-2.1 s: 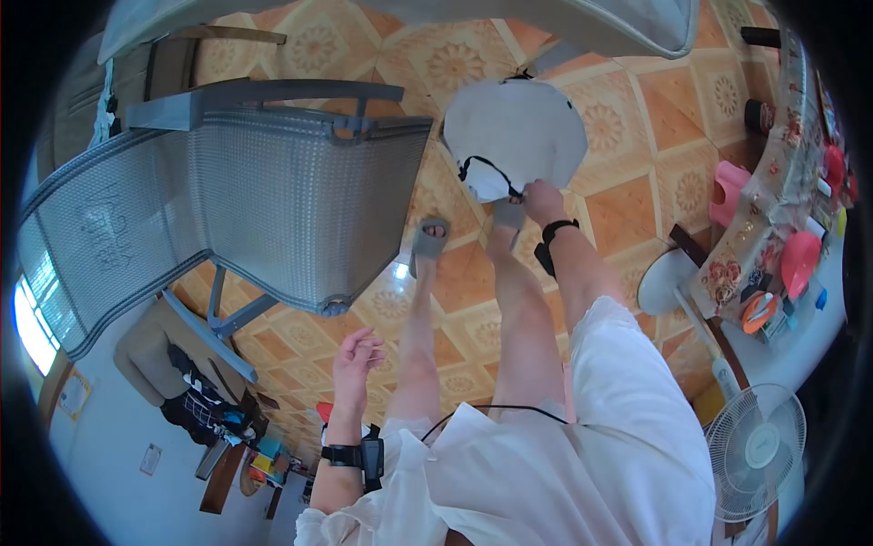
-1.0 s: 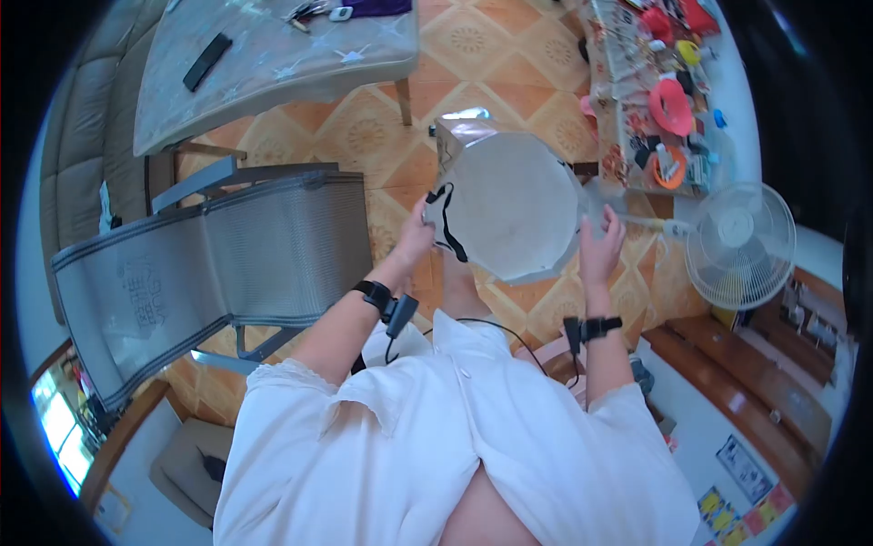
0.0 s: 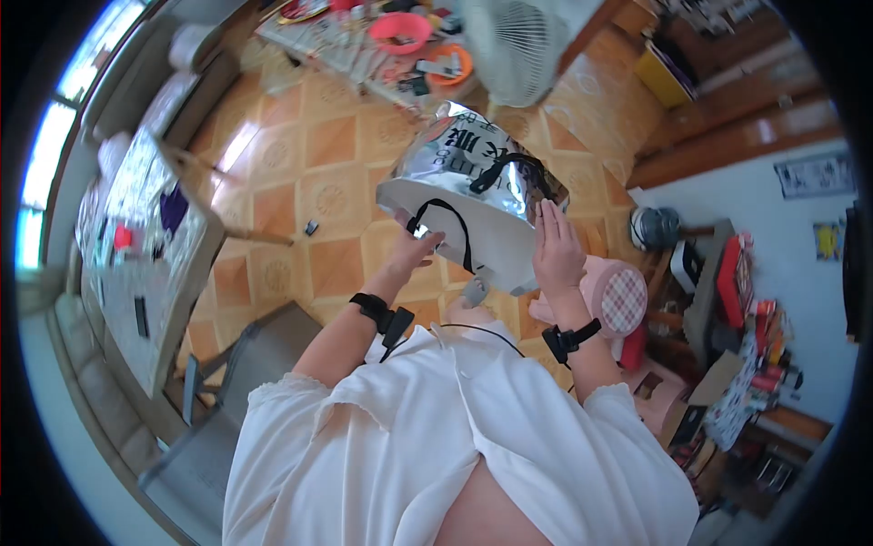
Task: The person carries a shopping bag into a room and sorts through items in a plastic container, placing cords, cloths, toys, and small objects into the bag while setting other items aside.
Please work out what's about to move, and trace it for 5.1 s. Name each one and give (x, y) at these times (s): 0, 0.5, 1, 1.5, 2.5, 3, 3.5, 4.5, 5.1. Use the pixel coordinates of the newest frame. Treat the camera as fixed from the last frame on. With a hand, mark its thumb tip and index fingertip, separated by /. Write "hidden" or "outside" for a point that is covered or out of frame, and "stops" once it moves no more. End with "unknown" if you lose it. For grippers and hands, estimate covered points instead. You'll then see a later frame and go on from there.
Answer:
silver shopping bag with white lining and black handles: (472, 191) (636, 176) (691, 134) (690, 88) (679, 8) outside outside outside outside
left hand: (444, 236)/(429, 228) (598, 216)/(589, 221) (667, 128)/(658, 97) (667, 82)/(669, 82) outside outside outside outside outside
right hand: (540, 224)/(546, 204) (689, 210)/(693, 198) (721, 163)/(720, 168) (717, 113)/(713, 119) (693, 24)/(691, 29) outside outside outside outside

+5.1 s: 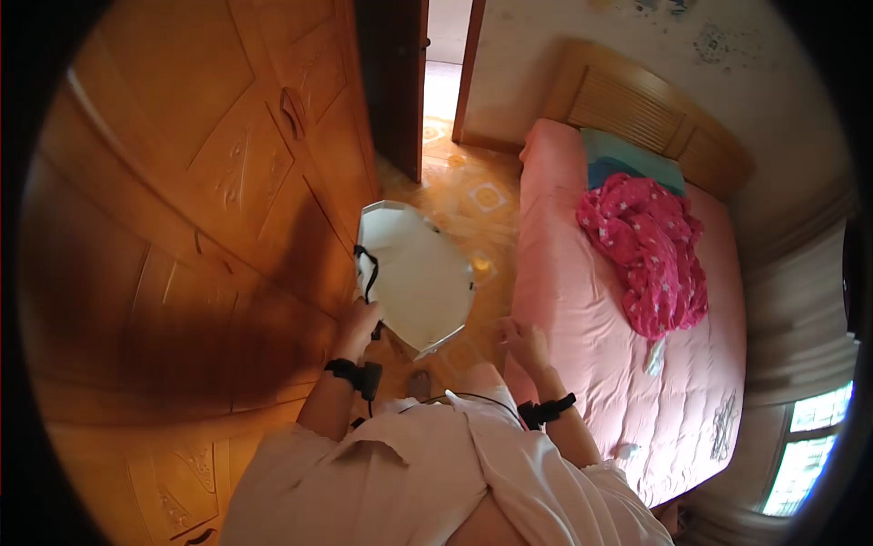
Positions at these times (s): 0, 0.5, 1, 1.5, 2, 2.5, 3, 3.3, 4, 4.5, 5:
silver shopping bag with white lining and black handles: (415, 277) (477, 161) (474, 101) (463, 65) (433, 40) (417, 29) (416, 26) (416, 21) (430, 11) (454, 6) (483, 8)
wooden door with round knob: (393, 82) (393, 82) (393, 82) (303, 40) (282, 47) (282, 47) (282, 47) (282, 47) hidden hidden hidden
left hand: (375, 305)/(378, 306) (444, 171)/(444, 176) (456, 107)/(452, 111) (446, 71)/(444, 76) (425, 48)/(424, 53) (409, 34)/(406, 38) (401, 29)/(401, 31) (402, 23)/(401, 26) (419, 11)/(418, 14) (442, 6)/(442, 8) (472, 6)/(470, 8)
right hand: (505, 323)/(500, 325) (530, 138)/(524, 146) (486, 43)/(482, 49) (436, 20)/(430, 8) (445, 12)/(440, 15) (446, 14)/(443, 16) (442, 11)/(441, 13) (448, 7)/(447, 9) outside outside (498, 3)/(499, 4)

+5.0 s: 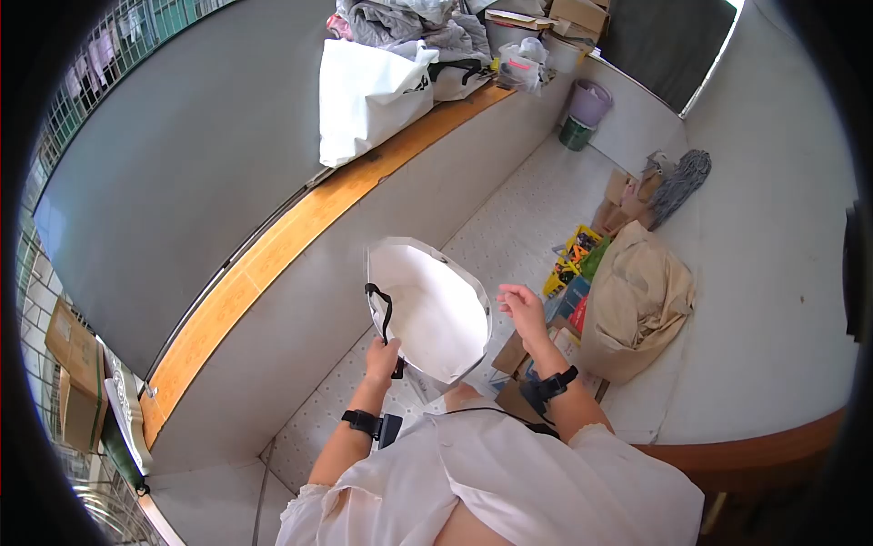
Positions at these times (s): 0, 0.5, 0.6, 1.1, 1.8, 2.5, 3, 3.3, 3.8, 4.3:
silver shopping bag with white lining and black handles: (428, 314) (523, 199) (536, 186) (562, 137) (562, 116) (561, 106) (565, 104) (571, 100) stops
thin white plastic bag: (524, 57) (524, 57) (524, 57) (524, 57) (524, 57) (524, 57) (524, 57) (514, 53) (526, 46) (542, 39)
left hand: (397, 339)/(395, 343) (494, 211)/(491, 214) (506, 197)/(503, 201) (539, 143)/(538, 149) (553, 121)/(551, 126) (556, 116)/(558, 119) (569, 116)/(567, 120) (572, 113)/(570, 116) stops
right hand: (507, 295)/(500, 289) (554, 210)/(561, 201) (565, 198)/(573, 188) (588, 144)/(591, 140) (581, 73)/(578, 71) (565, 55)/(562, 53) (567, 34)/(567, 26) (546, 45)/(537, 32) (548, 32)/(543, 28) (552, 29)/(548, 23)

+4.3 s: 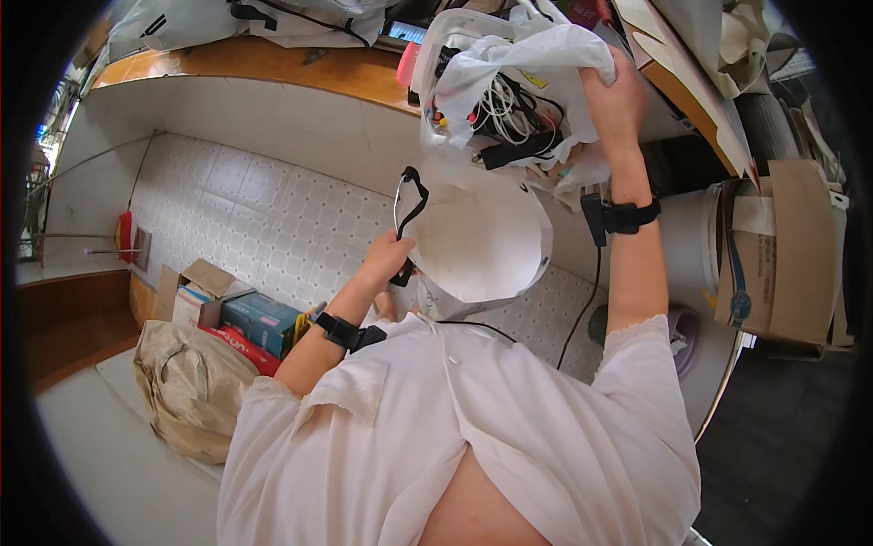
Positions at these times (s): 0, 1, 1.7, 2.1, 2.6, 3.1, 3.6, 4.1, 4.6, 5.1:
thin white plastic bag: (525, 61) (529, 57) (508, 70) stops
tangle of white and black cords: (507, 108) (532, 59) (481, 104) (515, 71) (503, 80) (493, 96) (489, 82) (468, 105) (468, 105) (468, 125)
coiled black AV cable with colored plugs: hidden (461, 112) (461, 112) (461, 112) (461, 112) (461, 112) (489, 107) (513, 102) (501, 182) (505, 140)
black rectangular power adapter: (516, 150) (516, 150) (516, 150) (516, 150) (516, 150) (488, 164) (486, 176) stops
small black plug: hidden hidden hidden (481, 144) (481, 144) (423, 208) stops
right hand: (583, 62)/(600, 48) (542, 59)/(542, 42) (490, 126)/(478, 79) (534, 66)/(526, 47) (515, 89)/(503, 55) (495, 144)/(489, 118) (514, 91)/(514, 80) (545, 85)/(540, 88) (533, 171)/(530, 168) (507, 137)/(524, 103)

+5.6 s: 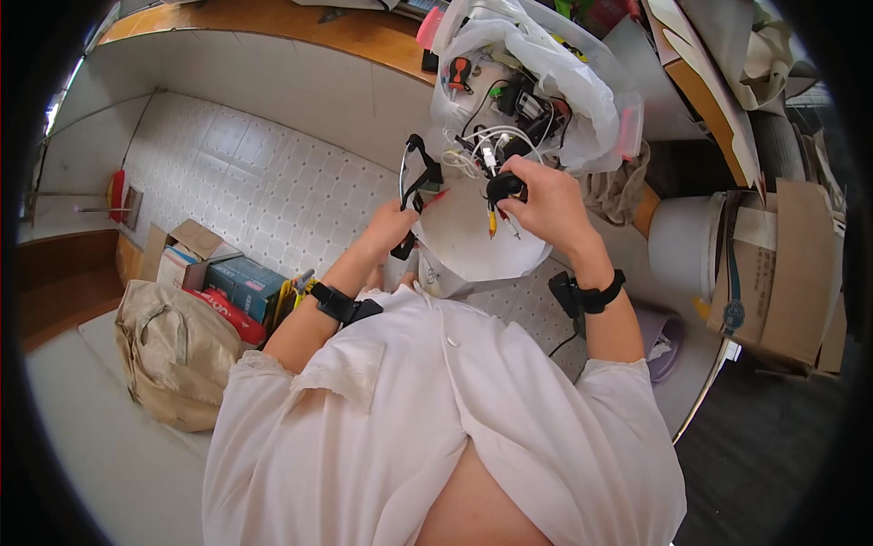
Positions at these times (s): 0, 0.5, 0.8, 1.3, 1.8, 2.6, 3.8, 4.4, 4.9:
silver shopping bag with white lining and black handles: (477, 221) (481, 212) (481, 210) (483, 213) (480, 215) (479, 216) (485, 223) (487, 221) (497, 213)
tangle of white and black cords: (488, 153) (453, 183) (440, 166) (446, 168) (445, 170) (438, 166) (435, 166) (451, 166) (465, 165)
coiled black AV cable with colored plugs: (505, 192) (446, 226) (430, 206) (435, 206) (435, 206) (433, 204) hidden hidden hidden
black rectangular power adapter: (479, 165) (446, 189) (443, 191) (450, 189) (450, 190) (445, 191) hidden hidden hidden
plaid manicure case: (533, 108) (533, 108) (534, 105) (554, 117) (526, 158) (494, 181) (452, 206) (456, 199) (450, 203)
left hand: (415, 215)/(420, 216) (415, 218)/(420, 217) (415, 218)/(421, 215) (415, 219)/(422, 218) (415, 217)/(421, 217) (421, 215)/(417, 190) (423, 205)/(413, 157) (422, 205)/(413, 156) (432, 204)/(416, 154)
right hand: (508, 199)/(512, 174) (511, 154)/(516, 141) (538, 113)/(550, 83) (572, 102)/(566, 104) (538, 142)/(517, 137) (499, 178)/(487, 166) (485, 193)/(462, 194) (495, 184)/(473, 184) (456, 200)/(453, 193)

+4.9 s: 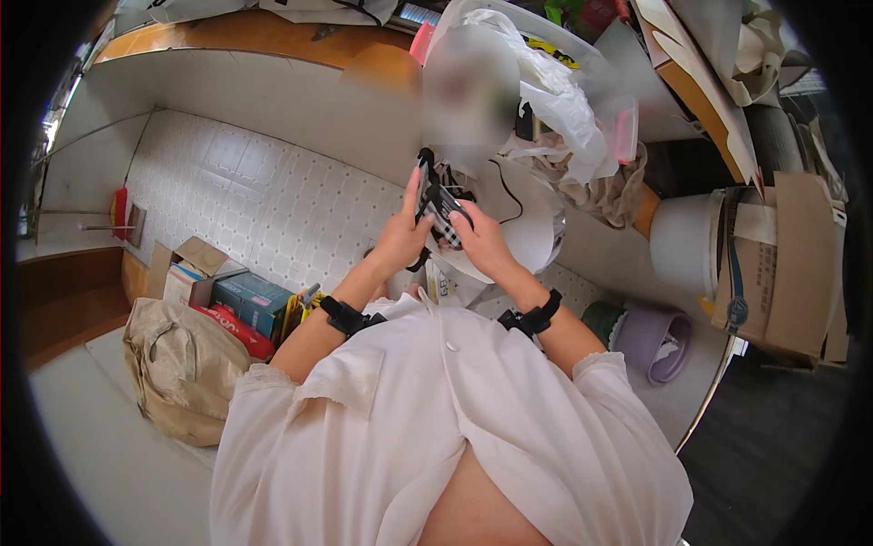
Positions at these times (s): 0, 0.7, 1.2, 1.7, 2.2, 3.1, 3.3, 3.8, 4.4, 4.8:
silver shopping bag with white lining and black handles: (494, 225) (485, 228) (481, 223) (479, 228) (488, 232) (453, 225) (450, 233) (430, 233) (387, 225) (371, 221)
tangle of white and black cords: (457, 183) (455, 186) (445, 186) (446, 192) (454, 198) (417, 190) (418, 189) (415, 181) (379, 179) (366, 178)
coiled black AV cable with colored plugs: hidden (448, 220) (440, 220) (440, 227) (447, 236) (409, 230) (407, 229) (386, 225) (360, 221) hidden
black rectangular power adapter: hidden (464, 204) (455, 205) (454, 213) (460, 220) (425, 218) (423, 216) (395, 227) (368, 238) (358, 230)
plaid manicure case: (447, 217) (656, 208) (644, 203) stops
crumpled beige cloth: (611, 194) (611, 194) (611, 194) (610, 181) (647, 223) (453, 271) (437, 287) (425, 280) (391, 277) (376, 275)
left hand: (430, 219)/(412, 170) (421, 218)/(401, 171) (419, 226)/(401, 186) (419, 229)/(407, 187) (428, 234)/(417, 193) (386, 247)/(379, 217) (386, 246)/(374, 216) (366, 250)/(358, 217) (321, 245)/(315, 213) (300, 242)/(295, 212)
right hand: (453, 214)/(450, 206) (666, 206)/(657, 205) (608, 170)/(606, 165) (586, 180)/(629, 162) (664, 231)/(655, 217) (476, 272)/(469, 257) (451, 287)/(446, 272) (417, 221)/(406, 209) (387, 233)/(373, 228) (376, 237)/(367, 223)

